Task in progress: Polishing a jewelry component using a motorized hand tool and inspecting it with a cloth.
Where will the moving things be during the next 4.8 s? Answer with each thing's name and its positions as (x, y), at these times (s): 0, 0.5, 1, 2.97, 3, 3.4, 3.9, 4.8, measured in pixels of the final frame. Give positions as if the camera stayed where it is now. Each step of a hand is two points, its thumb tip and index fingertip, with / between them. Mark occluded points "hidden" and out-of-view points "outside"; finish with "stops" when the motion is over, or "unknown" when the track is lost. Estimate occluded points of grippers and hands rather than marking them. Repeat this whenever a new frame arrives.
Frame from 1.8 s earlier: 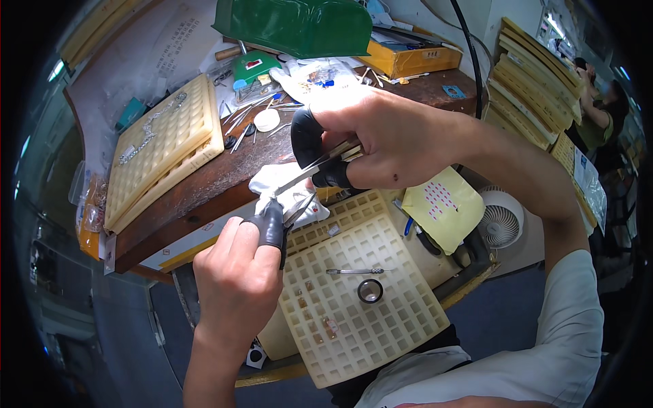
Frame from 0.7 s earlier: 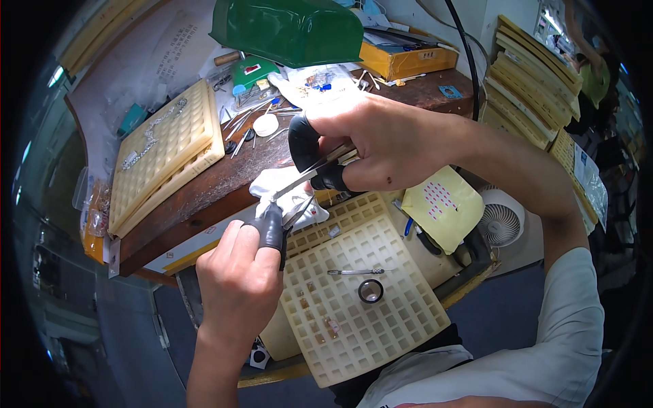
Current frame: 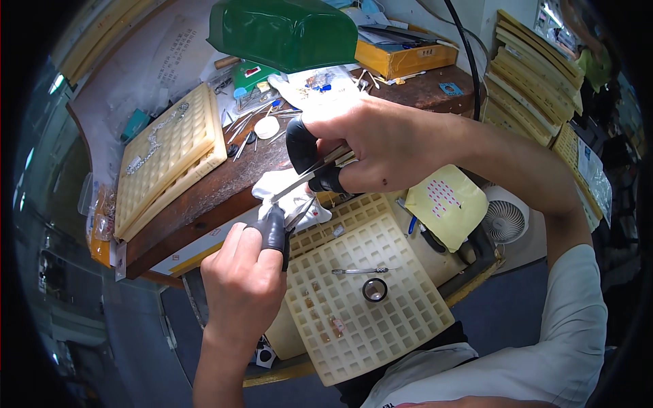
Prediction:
flat steel tweezers: (312, 173) (312, 173) (314, 174) (312, 174) (312, 174) (312, 174) (314, 179) (332, 165)
left hand: (266, 267)/(263, 269) (266, 269)/(262, 271) (266, 267)/(263, 271) (260, 270)/(261, 266) (261, 270)/(261, 266) (263, 268)/(263, 264) (263, 262)/(267, 247) (264, 269)/(263, 263)
right hand: (342, 177)/(323, 163) (341, 177)/(323, 163) (340, 179)/(325, 165) (336, 179)/(321, 164) (336, 179)/(322, 165) (340, 177)/(322, 165) (340, 182)/(322, 168) (359, 170)/(349, 152)

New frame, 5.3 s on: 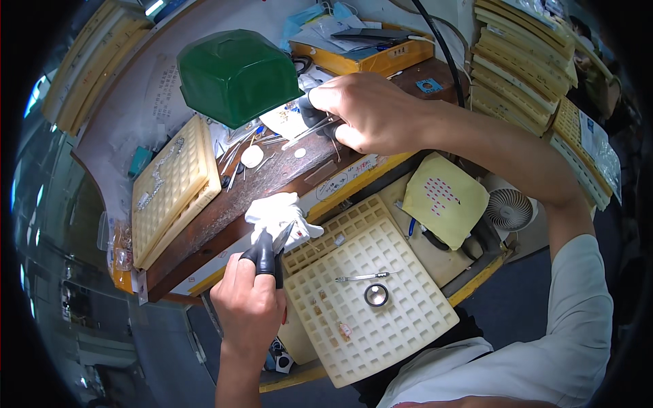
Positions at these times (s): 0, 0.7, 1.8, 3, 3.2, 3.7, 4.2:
flat steel tweezers: (314, 129) (324, 124) (337, 182) (332, 184) stops
left hand: (263, 290)/(261, 280) (262, 287)/(261, 283) (262, 290)/(259, 269) (262, 289)/(259, 274) (262, 288)/(259, 280) (261, 287)/(262, 261) (262, 291)/(258, 280)
right hand: (340, 125)/(332, 115) (347, 131)/(345, 121) (327, 194)/(322, 186) (327, 196)/(322, 184) (326, 196)/(321, 184) (327, 194)/(325, 183) (329, 195)/(326, 187)

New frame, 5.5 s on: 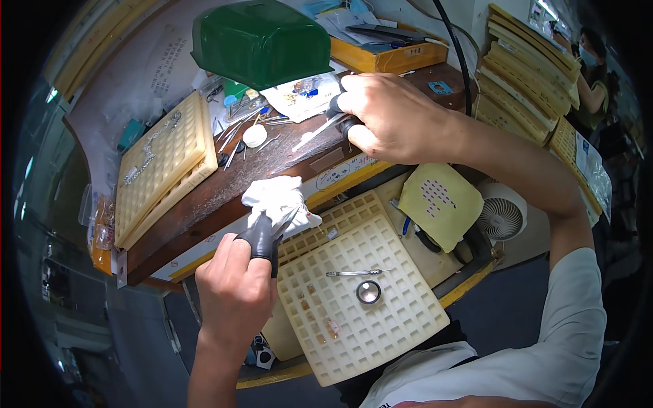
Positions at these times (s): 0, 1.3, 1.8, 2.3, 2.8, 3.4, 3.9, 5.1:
flat steel tweezers: (326, 125) (298, 183) (288, 176) (287, 177) (291, 180) (290, 180) (289, 180) (298, 181)
left hand: (256, 277)/(251, 280) (256, 271)/(255, 277) (258, 269)/(255, 278) (258, 268)/(256, 274) (257, 263)/(257, 269) (258, 267)/(256, 275) (258, 269)/(256, 275) (256, 273)/(254, 276)
right hand: (352, 125)/(358, 116) (335, 180)/(335, 169) (326, 173)/(306, 180) (330, 172)/(312, 179) (331, 173)/(306, 180) (333, 174)/(311, 180) (330, 174)/(314, 180) (335, 177)/(324, 178)

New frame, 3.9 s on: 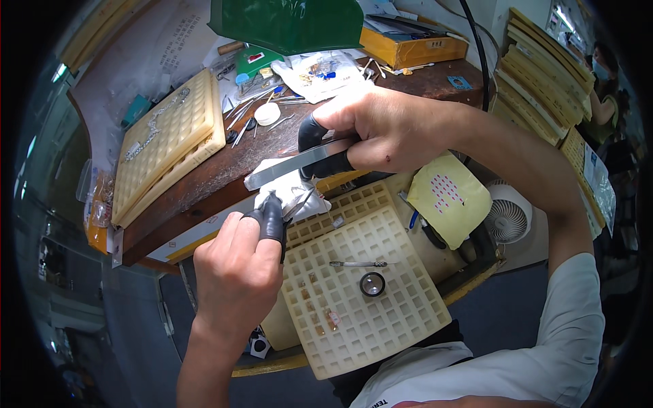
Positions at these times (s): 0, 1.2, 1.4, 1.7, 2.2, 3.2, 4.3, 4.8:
flat steel tweezers: (302, 160) (311, 162) (314, 162) (314, 160) (309, 156) (351, 124) (370, 152) (362, 152)
right hand: (346, 158)/(328, 162) (350, 161)/(339, 161) (348, 164)/(348, 159) (345, 163)/(353, 155) (337, 167)/(345, 163) (361, 143)/(347, 159) (355, 167)/(348, 153) (353, 165)/(342, 154)

